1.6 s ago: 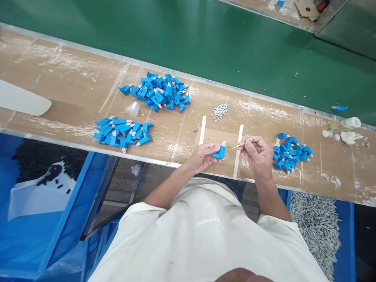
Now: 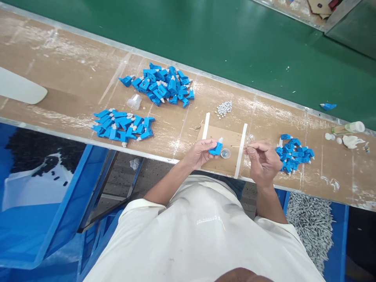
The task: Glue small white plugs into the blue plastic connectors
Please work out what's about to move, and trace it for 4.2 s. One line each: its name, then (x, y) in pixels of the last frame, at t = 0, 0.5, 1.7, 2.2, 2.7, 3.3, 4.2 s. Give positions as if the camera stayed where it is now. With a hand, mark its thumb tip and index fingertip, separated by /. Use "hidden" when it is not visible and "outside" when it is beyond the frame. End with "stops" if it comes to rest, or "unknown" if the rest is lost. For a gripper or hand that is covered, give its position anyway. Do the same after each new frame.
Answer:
thin wooden glue stick: (241, 146) (244, 128) hidden hidden hidden (244, 141) (241, 146)
small white plug: hidden hidden hidden (250, 132) (250, 134) (238, 146) (235, 149)
left hand: (219, 144)/(217, 147) (210, 142)/(209, 141) (213, 146)/(212, 144) (214, 142)/(212, 142) (214, 141)/(213, 140) (220, 141)/(219, 141) (226, 145)/(222, 145)
right hand: (247, 149)/(243, 149) (239, 127)/(236, 125) (243, 125)/(239, 126) (249, 132)/(248, 131) (255, 136)/(251, 131) (244, 145)/(238, 142) (238, 146)/(236, 147)

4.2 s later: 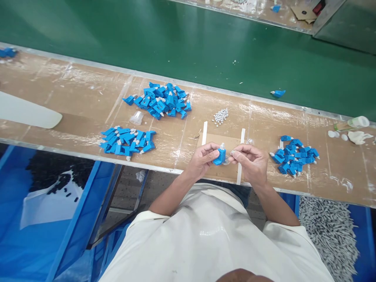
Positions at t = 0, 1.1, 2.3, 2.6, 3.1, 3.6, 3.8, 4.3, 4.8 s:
thin wooden glue stick: (236, 151) (234, 149) hidden hidden hidden hidden hidden (251, 143) (231, 160)
blue plastic connector: (278, 93) (278, 93) (278, 93) (278, 93) (239, 76) hidden (201, 143) (217, 146) (221, 150)
left hand: (221, 151)/(219, 151) (222, 155)/(223, 154) (158, 84)/(158, 90) (199, 133)/(200, 133) (217, 138)/(219, 137) (212, 126)/(214, 125) (202, 130)/(202, 129) (214, 144)/(210, 140) (211, 146)/(207, 143)
right hand: (233, 152)/(232, 153) (224, 159)/(228, 156) (251, 142)/(250, 140) (254, 99)/(258, 94) (241, 82)/(243, 85) (224, 137)/(228, 120) (249, 137)/(253, 130) (243, 148)/(243, 147) (226, 159)/(228, 161)

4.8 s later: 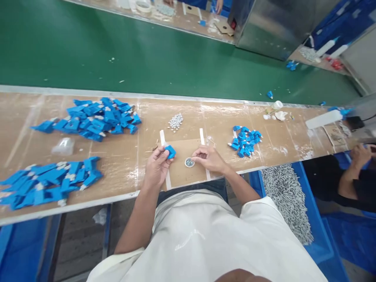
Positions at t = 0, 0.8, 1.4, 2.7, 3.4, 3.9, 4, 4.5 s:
thin wooden glue stick: (196, 157) (198, 152) (201, 152) (199, 150) (197, 130) (194, 132) (193, 133) (189, 135)
blue plastic connector: (170, 152) (171, 155) (181, 161) (177, 160) (166, 163) (167, 162) (167, 162) (162, 157)
left hand: (170, 151)/(167, 149) (175, 151)/(174, 150) (186, 156)/(186, 159) (183, 155)/(182, 158) (172, 158)/(173, 157) (172, 159)/(175, 158) (173, 159)/(176, 158) (169, 152)/(171, 150)
right hand: (190, 159)/(193, 160) (200, 150)/(202, 152) (206, 150)/(205, 148) (206, 149)/(205, 147) (191, 132)/(189, 131) (176, 129)/(177, 131) (178, 129)/(178, 132) (183, 140)/(184, 138)

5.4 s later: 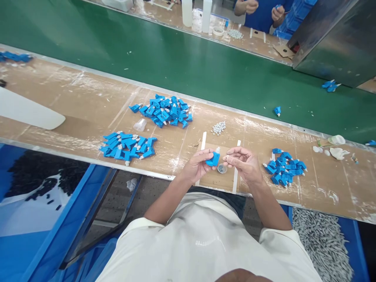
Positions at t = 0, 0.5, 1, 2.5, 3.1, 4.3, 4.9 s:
thin wooden glue stick: (230, 155) hidden hidden hidden (250, 154) hidden (229, 166)
blue plastic connector: (277, 111) (277, 111) (277, 111) (277, 111) (277, 111) (221, 169) (200, 157)
left hand: (215, 154)/(214, 155) (216, 155)/(216, 157) (216, 157)/(216, 158) (221, 160)/(218, 162) (156, 99)/(159, 101) (224, 160)/(224, 166) (198, 151)/(202, 151)
right hand: (226, 159)/(226, 154) (221, 161)/(222, 158) (218, 162)/(221, 160) (221, 162)/(219, 156) (250, 154)/(249, 151) (228, 168)/(223, 157) (223, 165)/(223, 166)

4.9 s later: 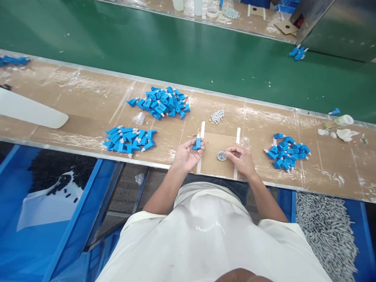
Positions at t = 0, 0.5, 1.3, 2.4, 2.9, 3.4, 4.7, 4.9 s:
blue plastic connector: (197, 143) (203, 143) (214, 152) (218, 158) (217, 158) (208, 155) (205, 156) (205, 157)
blue plastic connector: (335, 112) (335, 112) (335, 112) (335, 112) (335, 112) (335, 112) (284, 105) (282, 104)
left hand: (197, 140)/(201, 139) (204, 141)/(204, 137) (214, 150)/(217, 148) (220, 155)/(219, 155) (219, 155)/(218, 155) (210, 153)/(210, 152) (204, 156)/(206, 155) (204, 156)/(206, 154)
right hand: (223, 152)/(224, 153) (226, 150)/(221, 152) (237, 145)/(237, 147) (234, 149)/(231, 149) (233, 151)/(228, 151) (232, 151)/(228, 150) (285, 107)/(284, 107) (286, 101)/(284, 104)

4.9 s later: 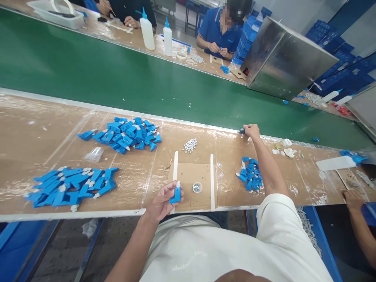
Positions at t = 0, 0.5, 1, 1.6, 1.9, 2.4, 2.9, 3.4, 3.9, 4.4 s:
blue plastic connector: (176, 195) (176, 194) (177, 193) (176, 193) (177, 193) (177, 192) (178, 181) (190, 182) (190, 184) (188, 182)
blue plastic connector: (242, 131) (227, 147) (223, 149) stops
small white plug: hidden hidden hidden hidden hidden hidden (201, 160) (198, 177) (195, 179) (201, 175)
left hand: (176, 192)/(178, 187) (175, 191)/(177, 188) (174, 191)/(177, 187) (174, 190)/(178, 186) (174, 190)/(178, 187) (174, 191)/(178, 187) (175, 179)/(178, 172) (188, 181)/(191, 174) (189, 183)/(191, 176) (186, 180)/(186, 176)
right hand: (245, 127)/(244, 129) (226, 142)/(225, 143) (197, 137)/(194, 141) (199, 141)/(195, 139) (199, 141)/(195, 141) (199, 139)/(198, 141) (199, 161)/(201, 160) (199, 178)/(200, 177) (196, 179)/(198, 180) (202, 177)/(202, 174)

